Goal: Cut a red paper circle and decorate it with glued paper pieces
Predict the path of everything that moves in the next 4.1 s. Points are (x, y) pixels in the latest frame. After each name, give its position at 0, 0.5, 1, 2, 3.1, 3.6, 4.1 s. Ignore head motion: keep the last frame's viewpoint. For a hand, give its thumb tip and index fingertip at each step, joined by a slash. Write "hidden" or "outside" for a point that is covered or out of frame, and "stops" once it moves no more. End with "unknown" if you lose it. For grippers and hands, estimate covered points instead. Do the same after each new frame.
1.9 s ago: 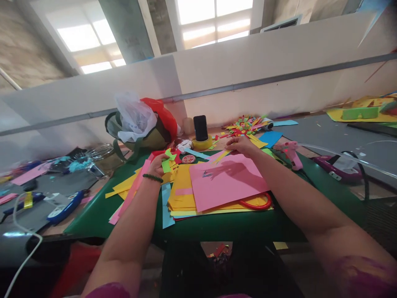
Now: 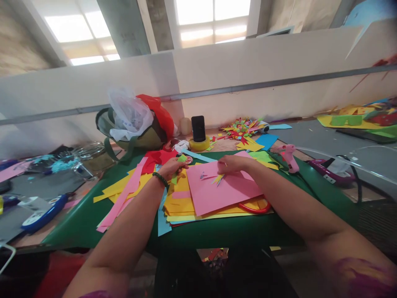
bunch of green and yellow paper strips: (182, 159) hidden hidden (194, 144) (185, 156) (189, 160) (193, 163)
left hand: (190, 165)/(186, 165) (201, 166)/(197, 162) (199, 165)/(196, 161) (200, 152)/(197, 148) (197, 157)/(195, 160) unknown
right hand: (217, 172)/(218, 166) (218, 174)/(218, 166) (218, 175)/(219, 168) (214, 168)/(213, 160) (222, 170)/(214, 168) (226, 178)/(223, 174) (227, 183)/(222, 178)

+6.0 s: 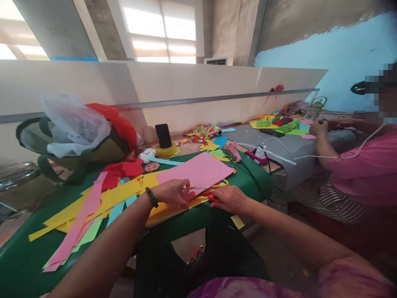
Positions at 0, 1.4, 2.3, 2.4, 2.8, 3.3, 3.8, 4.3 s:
scissors with red and yellow handles: (210, 193) (282, 190) (196, 177) stops
bunch of green and yellow paper strips: (191, 191) (208, 193) (151, 158) (152, 156) (172, 165) (172, 173) (170, 169) (162, 165)
thin yellow paper strips: hidden hidden (152, 136) (148, 140) (174, 149) (178, 158) stops
large pink paper sheet: (197, 173) (196, 174) (186, 184) stops
left hand: (188, 208)/(189, 190) (191, 191)/(191, 193) (163, 149)/(168, 155) (162, 149)/(166, 150) (177, 161)/(177, 162) (175, 173)/(183, 163) (176, 165)/(178, 165) (173, 166)/(167, 165)
right hand: (209, 204)/(214, 199) (303, 192)/(297, 194) (195, 185)/(198, 184) (196, 189)/(198, 185) (174, 186)/(174, 175) (176, 157)/(180, 154) (178, 160)/(180, 157) (181, 157)/(184, 154)

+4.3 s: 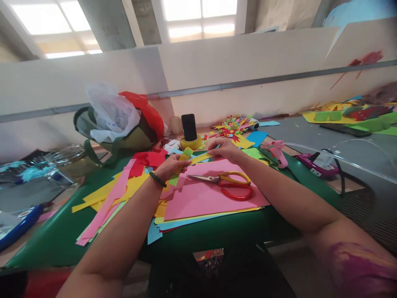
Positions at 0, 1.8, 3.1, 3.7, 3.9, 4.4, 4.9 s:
scissors with red and yellow handles: (221, 180) (218, 181) (202, 129) (215, 134) (214, 139) (193, 161) (192, 157)
red paper piece: (151, 158) (151, 158) (175, 141) (171, 141) (170, 141) (145, 136) (164, 144)
bunch of green and yellow paper strips: (182, 162) (177, 174) (168, 178) stops
thin yellow paper strips: (200, 158) (200, 169) stops
left hand: (195, 162)/(189, 160) (181, 169)/(179, 170) (185, 146)/(178, 141) unknown
right hand: (205, 154)/(209, 150) (211, 178)/(215, 174) (193, 137)/(201, 131) (202, 138)/(207, 132) (206, 143)/(202, 138) (191, 160)/(198, 169) (192, 156)/(197, 166)

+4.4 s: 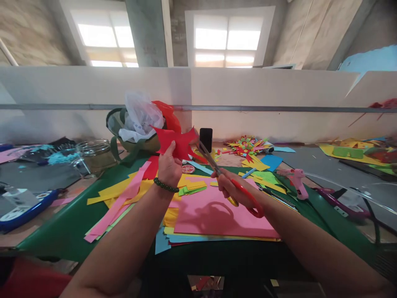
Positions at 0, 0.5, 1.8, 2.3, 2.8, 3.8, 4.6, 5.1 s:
red paper piece: (176, 142) (195, 153) (195, 153) (194, 152) (192, 152) (186, 148) (186, 148) (188, 153)
left hand: (176, 139)/(176, 140) (200, 151)/(192, 150) (201, 151)/(191, 150) (199, 150)/(191, 149) (198, 150)/(189, 149) (193, 150)/(185, 146) (190, 150)/(185, 146) (191, 156)/(192, 148)
right hand: (215, 172)/(217, 183) (219, 169)/(217, 180) (220, 168)/(215, 181) (221, 166)/(216, 181) (219, 166)/(217, 182) (219, 169)/(220, 186) (218, 170)/(218, 185) (227, 170)/(217, 184)

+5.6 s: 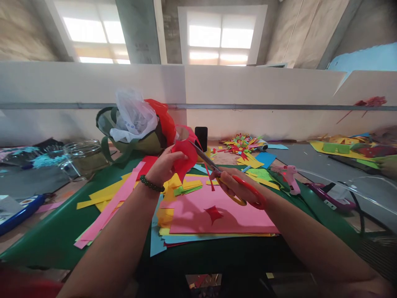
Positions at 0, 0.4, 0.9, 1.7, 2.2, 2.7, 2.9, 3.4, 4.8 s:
left hand: (189, 157)/(188, 151) (190, 157)/(188, 150) (189, 158)/(188, 150) (192, 149)/(189, 151) (197, 152)/(193, 153) (197, 152)/(194, 154) (197, 152)/(194, 154) (195, 155)/(193, 156) (193, 157)/(193, 159)
right hand: (217, 170)/(214, 184) (215, 169)/(213, 184) (217, 168)/(213, 183) (216, 173)/(214, 183) (218, 172)/(213, 183) (215, 173)/(214, 183) (214, 173)/(215, 184) (214, 175)/(217, 186) (212, 177)/(215, 186)

